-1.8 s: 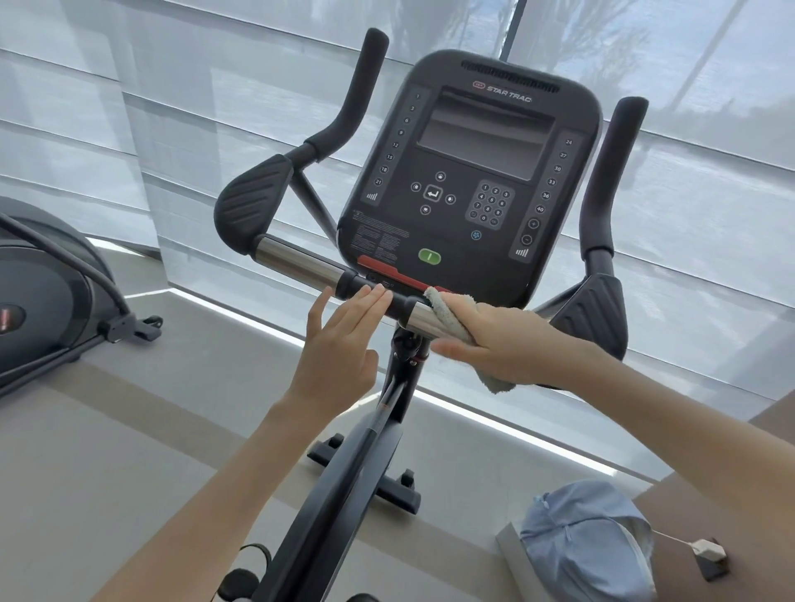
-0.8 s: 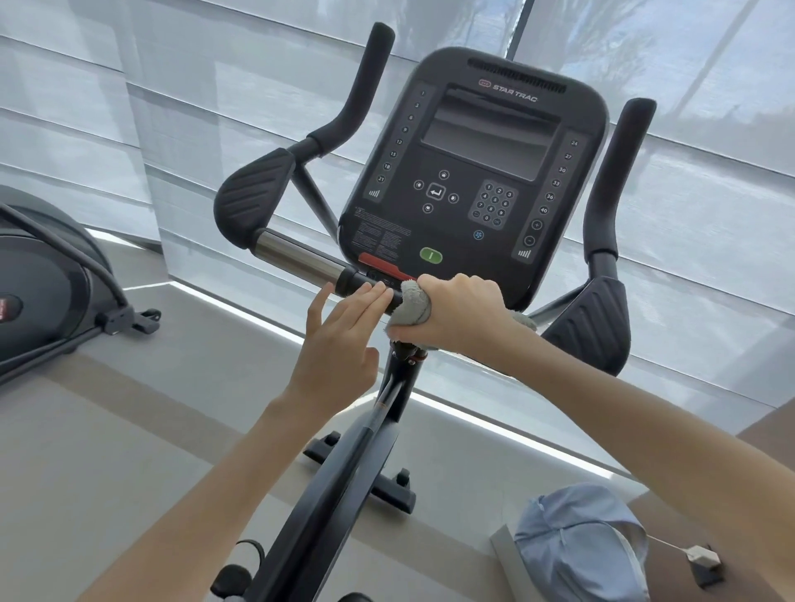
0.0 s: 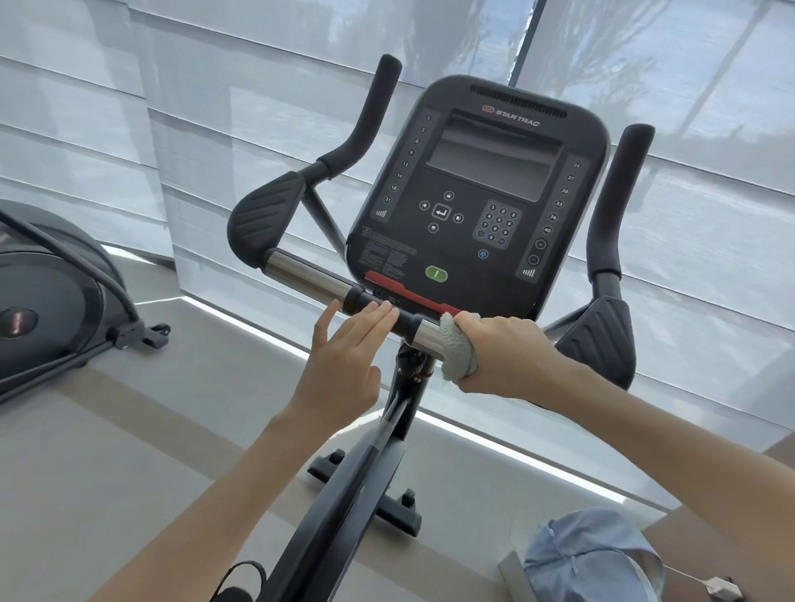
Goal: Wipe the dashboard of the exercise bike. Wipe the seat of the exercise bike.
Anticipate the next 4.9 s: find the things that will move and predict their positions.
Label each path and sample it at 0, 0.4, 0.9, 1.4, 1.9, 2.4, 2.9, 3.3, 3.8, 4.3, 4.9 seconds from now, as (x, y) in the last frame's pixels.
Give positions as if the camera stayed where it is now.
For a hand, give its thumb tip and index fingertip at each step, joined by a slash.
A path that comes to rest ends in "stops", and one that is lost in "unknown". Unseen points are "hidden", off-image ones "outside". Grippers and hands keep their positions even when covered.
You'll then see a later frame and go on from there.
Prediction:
grey-green cleaning cloth: (457, 348) (397, 331) (381, 316) (466, 353) (435, 342) (481, 349) (523, 562) outside outside outside outside
left hand: (367, 366)/(390, 316) (317, 347)/(328, 295) (314, 346)/(325, 299) (366, 357)/(377, 314) (355, 364)/(377, 314) (353, 369)/(377, 315) (336, 569)/(356, 485) outside outside outside outside
right hand: (449, 368)/(455, 326) (373, 343)/(379, 283) (362, 326)/(374, 287) (442, 366)/(446, 305) (411, 350)/(412, 310) (487, 368)/(466, 325) (507, 544)/(512, 490) outside outside outside outside

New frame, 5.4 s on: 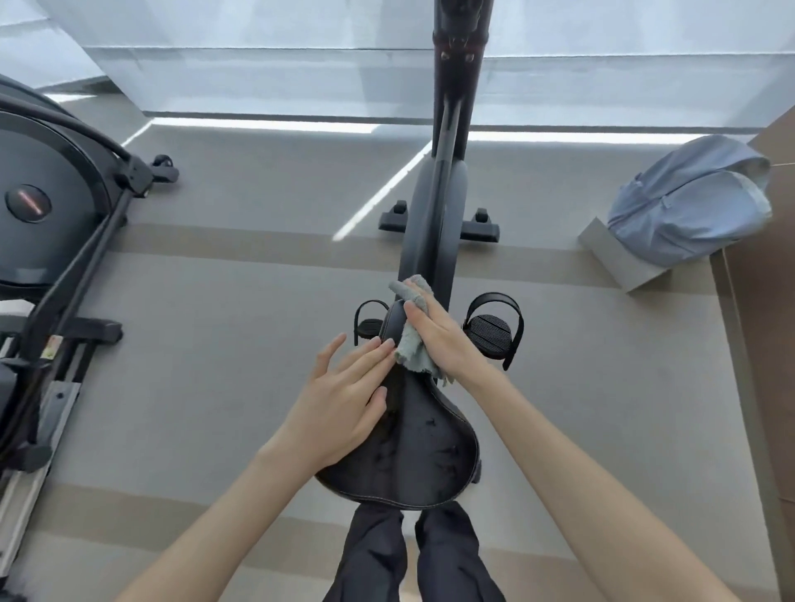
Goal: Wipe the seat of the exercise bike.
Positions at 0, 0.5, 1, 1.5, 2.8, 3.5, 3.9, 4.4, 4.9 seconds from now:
grey-green cleaning cloth: (415, 333) (453, 418) (427, 357) (421, 340) (411, 344) (400, 327) (394, 340) (384, 353) (382, 359)
left hand: (379, 381)/(390, 352) (370, 389)/(384, 358) (369, 394)/(381, 363) (371, 392)/(382, 362) (373, 399)/(380, 366) (338, 436)/(351, 412) (309, 441)/(322, 413) (310, 452)/(323, 418) (311, 451)/(324, 419)
right hand: (402, 302)/(390, 285) (437, 400)/(430, 377) (411, 333)/(420, 304) (406, 313)/(412, 287) (396, 331)/(394, 293) (369, 317)/(383, 323) (361, 358)/(362, 362) (346, 382)/(351, 378) (340, 391)/(339, 380)

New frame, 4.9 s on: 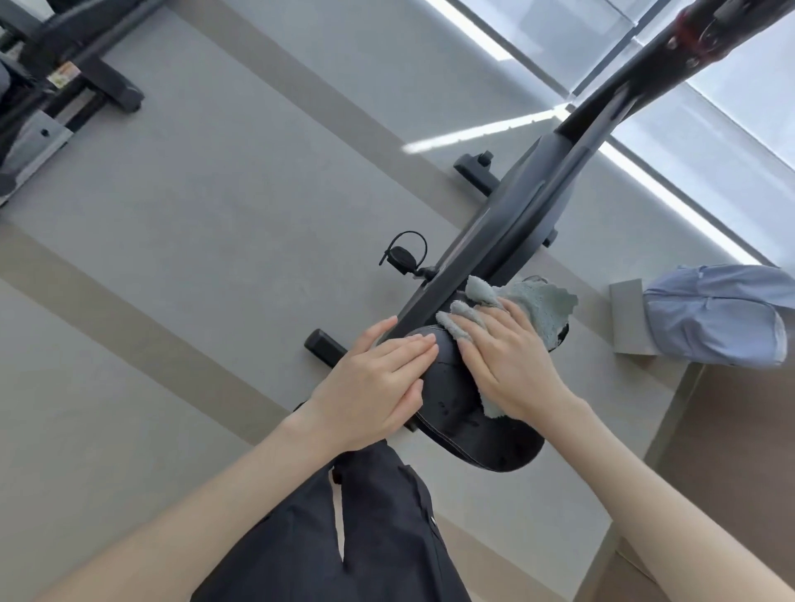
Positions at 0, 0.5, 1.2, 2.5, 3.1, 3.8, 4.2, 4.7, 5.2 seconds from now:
grey-green cleaning cloth: (515, 325) (522, 311) (512, 318) (510, 357) (506, 359) (477, 357) (494, 382) (512, 412) (515, 418)
left hand: (417, 372)/(430, 346) (411, 371)/(429, 346) (399, 387)/(413, 361) (398, 401)/(412, 369) (402, 420)/(412, 388) (396, 424)/(410, 386) (392, 430)/(411, 393) stops
right hand: (462, 332)/(448, 316) (503, 278)/(484, 299) (468, 314)/(451, 325) (477, 379)/(460, 335) (460, 376)/(439, 336) (410, 357)/(386, 332) (459, 405)/(429, 371) (495, 444)/(467, 403) (493, 445)/(474, 398)

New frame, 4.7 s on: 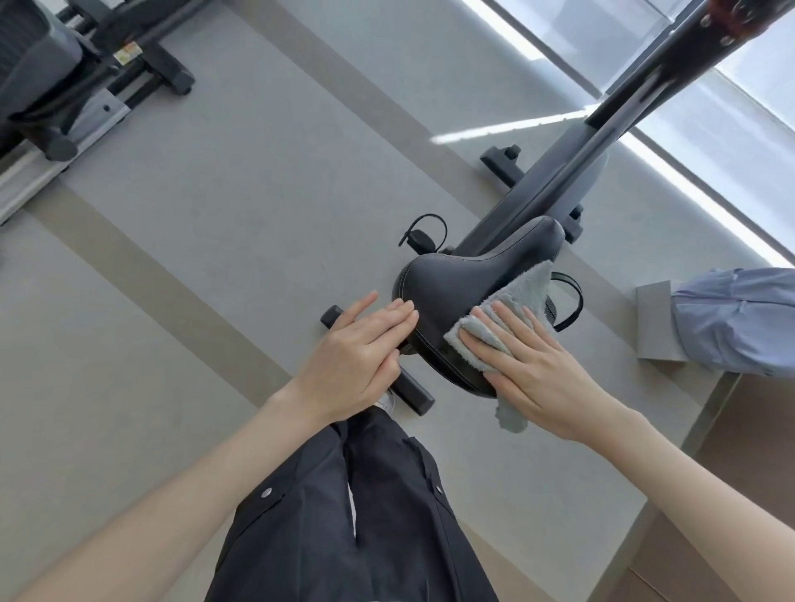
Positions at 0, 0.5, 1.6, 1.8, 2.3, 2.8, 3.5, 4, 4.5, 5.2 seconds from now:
grey-green cleaning cloth: (507, 333) (510, 338) (510, 318) (516, 367) (505, 383) (489, 380) (489, 369) (491, 321) (486, 335) (470, 300)
left hand: (389, 337)/(409, 311) (391, 332)/(409, 309) (464, 316)/(470, 292) (465, 308)/(470, 290) (454, 301)/(469, 290) (408, 283)/(430, 277) (385, 273)/(415, 269) (369, 280)/(406, 272) (369, 280)/(405, 272) (344, 256)/(378, 245)
right hand: (488, 363)/(464, 324) (486, 363)/(471, 319) (508, 309)/(518, 271) (513, 367)/(531, 327) (492, 377)/(524, 350) (462, 373)/(497, 351) (467, 375)/(477, 337) (440, 293)/(447, 261) (453, 333)/(457, 295) (384, 300)/(384, 281)

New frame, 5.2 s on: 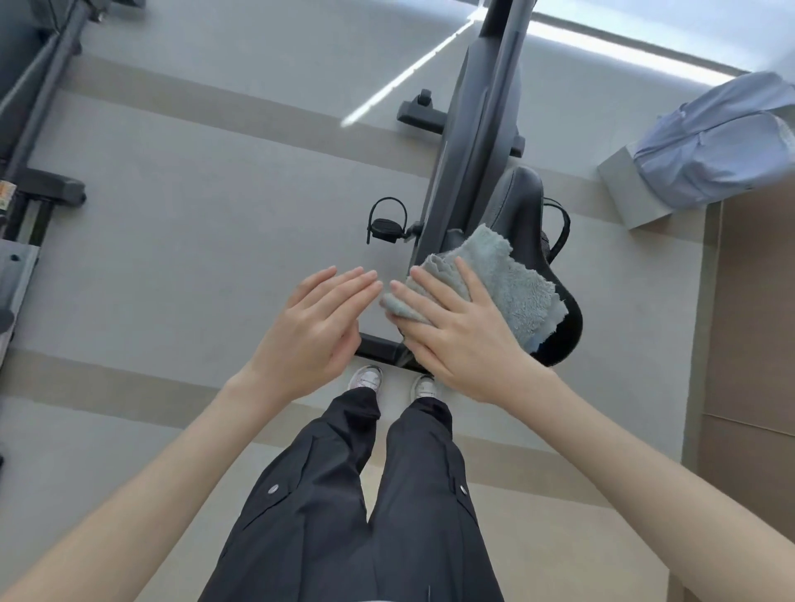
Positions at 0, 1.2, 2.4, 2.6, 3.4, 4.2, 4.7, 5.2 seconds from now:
grey-green cleaning cloth: (487, 288) (539, 335) (555, 361) (512, 339) (505, 316) (514, 226) (553, 356) (551, 339)
left hand: (348, 311)/(374, 282) (418, 316)/(432, 294) (419, 325)/(433, 295) (404, 320)/(421, 291) (401, 312)/(418, 281) (423, 321)/(440, 289) (431, 330)/(432, 293) (352, 390)/(324, 316)
right hand: (408, 330)/(396, 310) (526, 348)/(512, 303) (529, 369)/(541, 323) (460, 352)/(456, 310) (483, 332)/(485, 287) (493, 224)/(525, 167) (539, 369)/(531, 322) (532, 346)/(530, 294)

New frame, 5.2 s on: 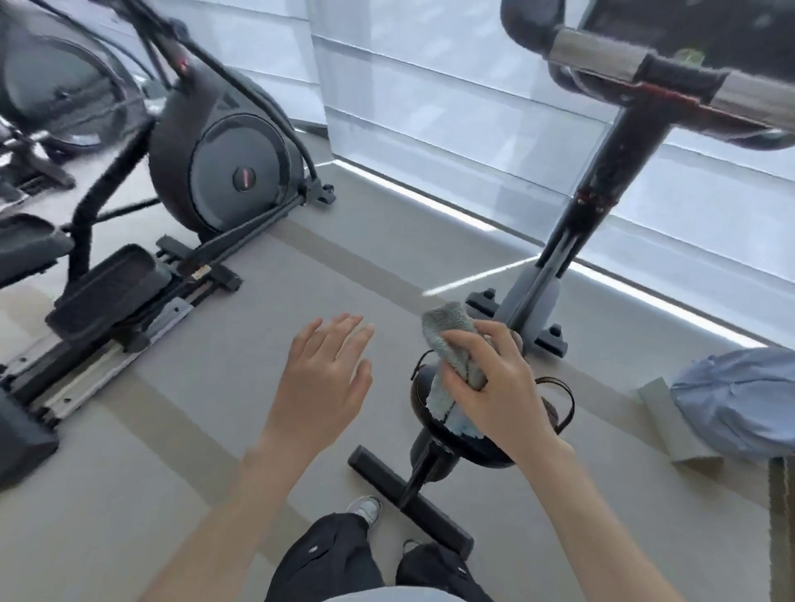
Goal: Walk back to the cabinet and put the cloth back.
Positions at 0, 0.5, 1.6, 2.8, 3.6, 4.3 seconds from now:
grey-green cleaning cloth: (452, 362) (193, 502) hidden hidden hidden hidden
left hand: (362, 353)/(364, 327) outside/(76, 586) unknown
right hand: (443, 363)/(446, 338) (183, 513)/(162, 491) unknown

